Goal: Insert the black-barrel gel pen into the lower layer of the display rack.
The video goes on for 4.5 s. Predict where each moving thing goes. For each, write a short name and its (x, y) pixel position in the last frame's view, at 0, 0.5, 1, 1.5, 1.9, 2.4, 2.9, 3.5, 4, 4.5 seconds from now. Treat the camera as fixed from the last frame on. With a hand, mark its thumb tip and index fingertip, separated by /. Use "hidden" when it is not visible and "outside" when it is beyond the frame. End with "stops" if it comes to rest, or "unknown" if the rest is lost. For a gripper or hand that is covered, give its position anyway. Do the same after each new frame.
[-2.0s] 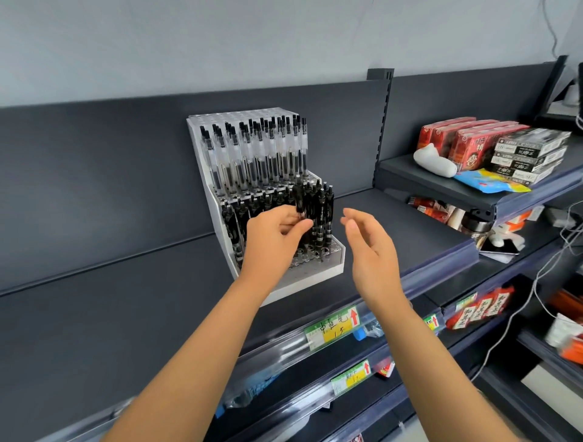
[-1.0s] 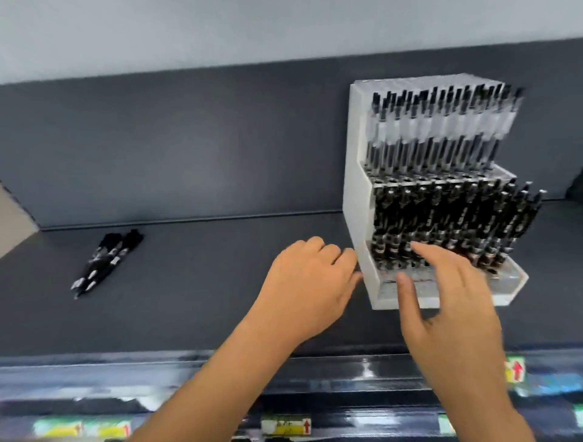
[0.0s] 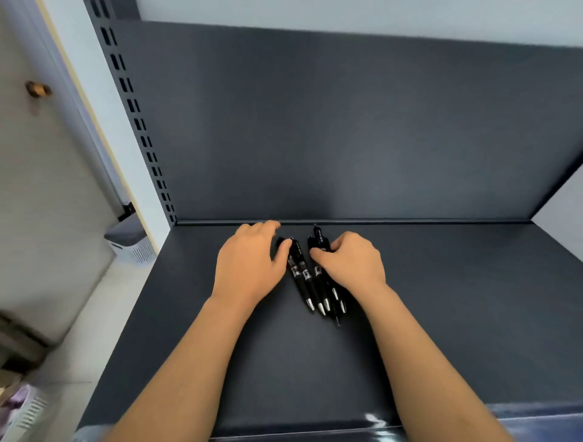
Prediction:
black gel pen: (326, 276) (332, 279) (331, 271) (548, 288) outside outside outside outside hidden hidden
black gel pen: (332, 287) (344, 292) (351, 277) outside outside outside outside outside outside outside
black gel pen: (332, 268) (346, 270) (352, 244) outside outside outside outside outside outside outside
left hand: (288, 235)/(277, 220) (299, 240)/(293, 225) (307, 239)/(304, 235) (579, 259)/outside outside outside outside outside outside outside
right hand: (315, 250)/(331, 260) (314, 246)/(338, 258) (336, 228)/(342, 250) outside outside outside outside outside outside outside

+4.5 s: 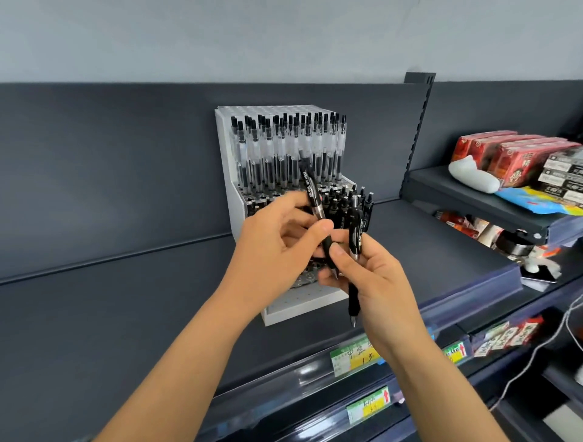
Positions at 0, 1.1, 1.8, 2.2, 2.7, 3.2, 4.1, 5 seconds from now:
black gel pen: (318, 214) (308, 225) (307, 230) hidden hidden hidden hidden hidden
black gel pen: (354, 260) (383, 267) (355, 256) (325, 222) (297, 219) (296, 239) hidden hidden
left hand: (331, 220)/(329, 211) (322, 227)/(305, 241) (331, 241)/(303, 258) (330, 239)/(326, 226) (309, 232)/(298, 231) (313, 253)/(295, 261) outside outside
right hand: (332, 248)/(320, 233) (380, 255)/(365, 248) (356, 247)/(349, 238) (344, 218)/(328, 207) (350, 254)/(338, 256) (344, 269)/(339, 265) outside/(28, 418) outside

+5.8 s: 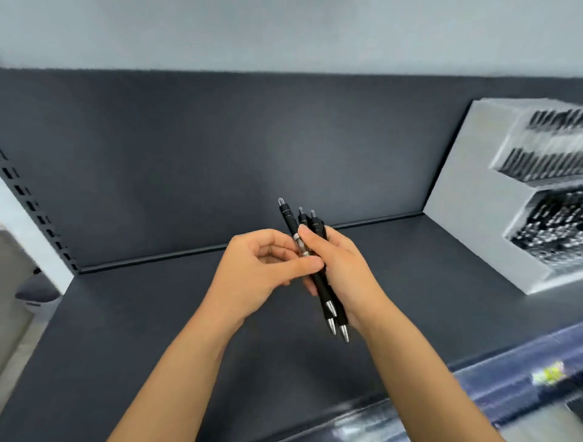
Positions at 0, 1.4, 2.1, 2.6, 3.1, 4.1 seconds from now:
black gel pen: (307, 255) outside outside outside hidden hidden
black gel pen: (317, 272) outside outside outside outside outside
black gel pen: (330, 276) outside outside outside outside outside
left hand: (320, 262)/(306, 255) outside/(573, 223) (581, 227)/(582, 239) (573, 235)/(558, 247) outside outside
right hand: (299, 228)/(299, 247) outside outside outside outside outside

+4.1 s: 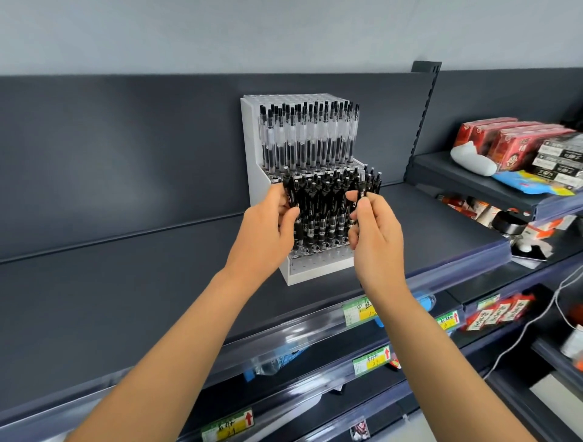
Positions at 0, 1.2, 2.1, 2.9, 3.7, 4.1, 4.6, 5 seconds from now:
black gel pen: (291, 202) (290, 216) hidden hidden hidden hidden hidden hidden
black gel pen: (361, 211) (344, 233) (289, 195) (281, 215) (291, 214) hidden hidden hidden
left hand: (296, 205)/(290, 201) (298, 219)/(289, 231) (294, 210)/(291, 200) (295, 227)/(289, 224) (294, 236)/(286, 229) (311, 253)/(270, 215) (321, 246)/(289, 218) (324, 258)/(291, 231)
right hand: (364, 198)/(343, 194) (344, 214)/(347, 206) (341, 215)/(341, 208) (322, 252)/(327, 229) (328, 256)/(343, 231) (334, 246)/(361, 226) (345, 231)/(369, 213) (355, 240)/(370, 224)

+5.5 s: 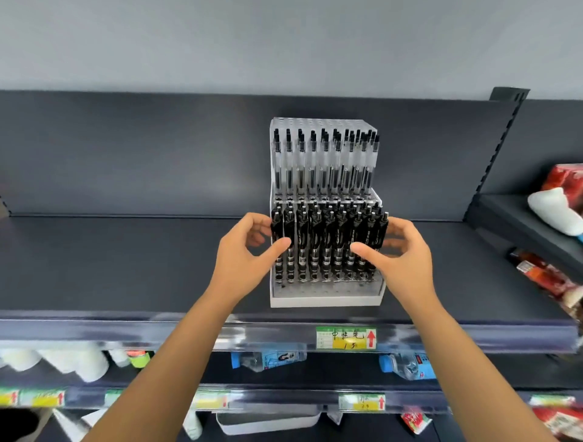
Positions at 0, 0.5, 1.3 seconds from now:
left hand: (288, 241)/(274, 228) (279, 234)/(275, 233) (285, 262)/(279, 257)
right hand: (354, 242)/(376, 219) (383, 237)/(387, 230) (373, 245)/(377, 243)

